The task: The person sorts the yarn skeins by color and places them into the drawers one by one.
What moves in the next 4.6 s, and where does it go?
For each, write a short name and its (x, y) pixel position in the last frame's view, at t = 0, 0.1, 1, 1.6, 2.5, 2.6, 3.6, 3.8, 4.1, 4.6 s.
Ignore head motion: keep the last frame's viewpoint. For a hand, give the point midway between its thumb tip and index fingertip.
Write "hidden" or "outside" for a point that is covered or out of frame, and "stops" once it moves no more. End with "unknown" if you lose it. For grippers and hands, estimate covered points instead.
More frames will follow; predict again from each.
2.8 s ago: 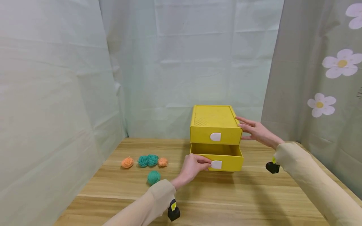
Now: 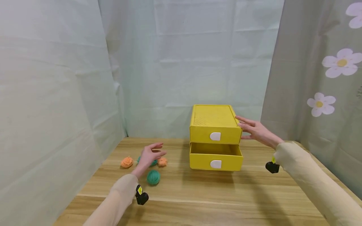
small orange yarn skein: (162, 162) (162, 162) (162, 162) (164, 162) (167, 164) (167, 163) (169, 149) (172, 145) (176, 142) (185, 140)
left hand: (158, 148) (158, 149) (159, 156) (161, 160) (162, 164) (162, 163) (164, 149) (166, 146) (170, 143) (180, 141)

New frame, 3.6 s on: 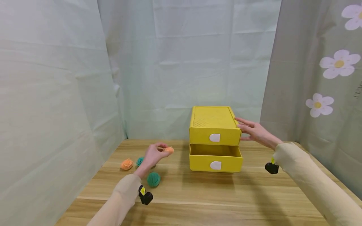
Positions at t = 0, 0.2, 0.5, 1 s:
small orange yarn skein: (169, 150) (171, 147) (175, 144) (185, 142)
left hand: (163, 151) (166, 148) (169, 144) (180, 142)

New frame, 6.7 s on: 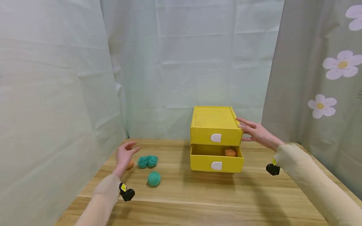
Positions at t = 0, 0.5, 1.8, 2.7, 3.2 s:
orange yarn skein: (130, 165) (130, 165) (128, 164) (134, 149) (147, 142)
left hand: (131, 146) (121, 153) (118, 163) (126, 148) (139, 141)

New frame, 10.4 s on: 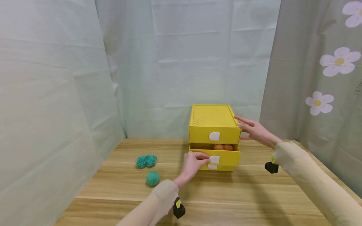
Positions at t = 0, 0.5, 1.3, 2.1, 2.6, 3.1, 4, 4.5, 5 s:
left hand: (205, 159) (204, 156) (204, 153) (202, 160) (204, 165) (204, 165) (204, 169) (204, 174) (204, 177)

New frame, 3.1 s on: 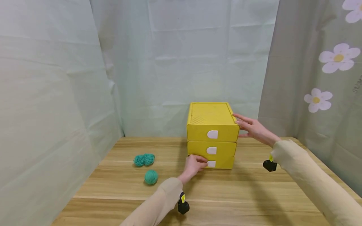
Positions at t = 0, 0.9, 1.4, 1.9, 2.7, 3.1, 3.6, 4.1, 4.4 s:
yellow drawer with white handle: (212, 163) (212, 165) (212, 168) (213, 171) (213, 173) stops
left hand: (202, 164) (202, 168) (203, 172) (202, 176) (203, 178) (202, 179) (203, 180) stops

